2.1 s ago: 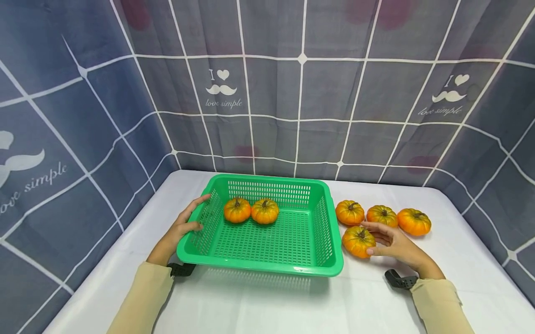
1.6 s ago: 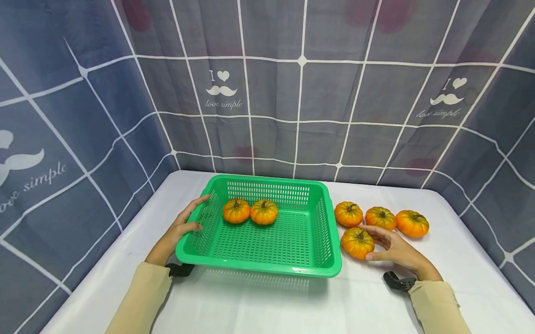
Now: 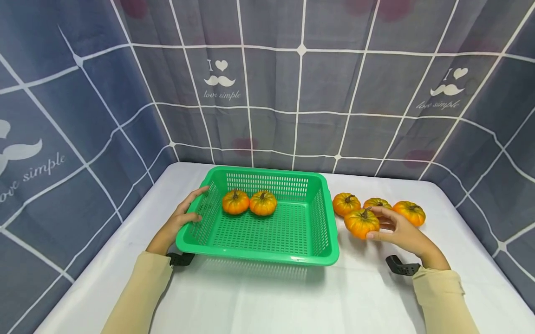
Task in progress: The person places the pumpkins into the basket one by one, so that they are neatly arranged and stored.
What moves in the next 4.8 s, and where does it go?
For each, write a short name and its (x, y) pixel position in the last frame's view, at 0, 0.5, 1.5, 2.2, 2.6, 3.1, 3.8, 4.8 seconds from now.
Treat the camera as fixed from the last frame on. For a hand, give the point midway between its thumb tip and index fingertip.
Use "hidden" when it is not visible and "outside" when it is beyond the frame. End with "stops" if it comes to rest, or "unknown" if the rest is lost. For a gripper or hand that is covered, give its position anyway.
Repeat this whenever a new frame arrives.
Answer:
small orange pumpkin: (362, 224) (363, 217) (343, 202) (322, 199) (310, 198) (296, 197) (288, 198) (289, 204)
right hand: (369, 224) (369, 218) (348, 201) (326, 198) (311, 197) (297, 196) (287, 196) (291, 202)

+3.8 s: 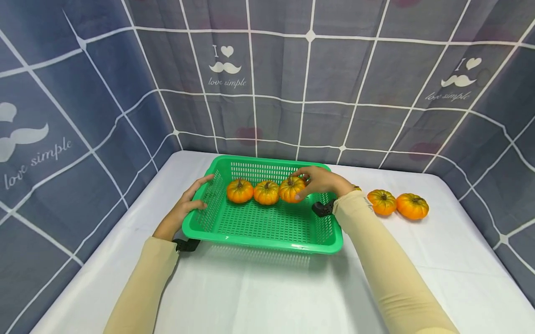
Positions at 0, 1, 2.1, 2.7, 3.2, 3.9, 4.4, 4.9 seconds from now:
right hand: (292, 188) (295, 193) (297, 184) (309, 175) (325, 172) (349, 180) (379, 182) (408, 185)

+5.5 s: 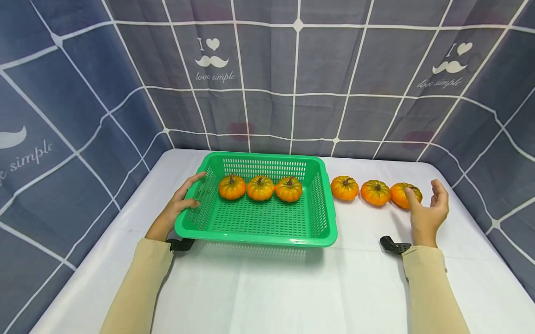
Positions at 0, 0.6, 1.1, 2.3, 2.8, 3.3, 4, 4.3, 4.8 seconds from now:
small orange pumpkin: (405, 195) (405, 195) (407, 197) (408, 195) (411, 192) (411, 187) (402, 178) (397, 175) (387, 172)
right hand: (424, 183) (418, 196) (417, 197) (417, 195) (420, 193) (419, 186) (409, 177) (403, 174) (393, 173)

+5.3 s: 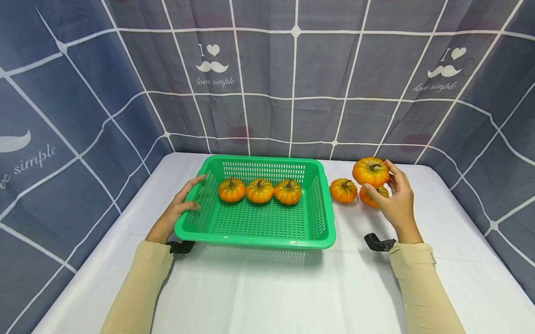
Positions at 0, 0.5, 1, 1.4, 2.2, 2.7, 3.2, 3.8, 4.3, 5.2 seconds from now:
small orange pumpkin: (370, 173) (358, 175) (345, 181) (336, 181) (313, 191) (294, 197) (281, 201) (266, 198) (256, 203) (240, 213)
right hand: (378, 173) (363, 175) (350, 181) (341, 183) (317, 190) (298, 196) (283, 199) (268, 197) (256, 201) (240, 212)

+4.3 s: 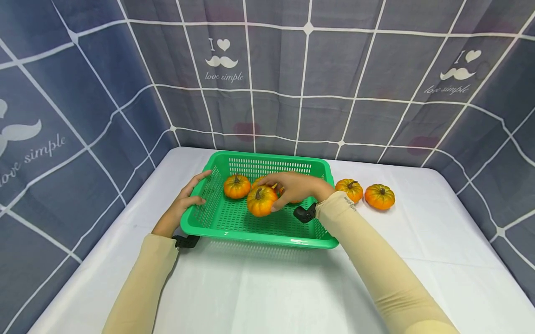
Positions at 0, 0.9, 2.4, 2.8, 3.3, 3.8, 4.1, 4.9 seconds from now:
small orange pumpkin: (262, 200) (246, 210) (225, 209) stops
right hand: (262, 199) (245, 209) (226, 206) (225, 203) (231, 200) (241, 196) (249, 189) (283, 168)

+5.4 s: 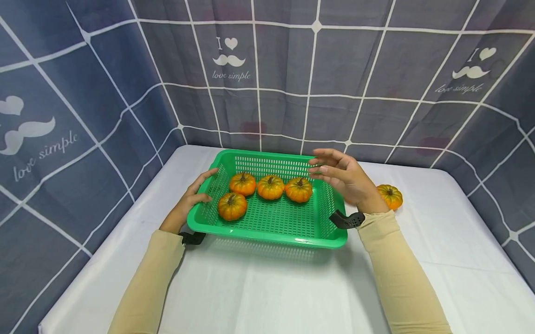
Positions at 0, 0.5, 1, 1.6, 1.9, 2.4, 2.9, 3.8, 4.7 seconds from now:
right hand: (315, 161) (342, 161) (358, 168) (369, 173) (374, 173) (389, 177) (399, 185) (394, 194) (395, 195)

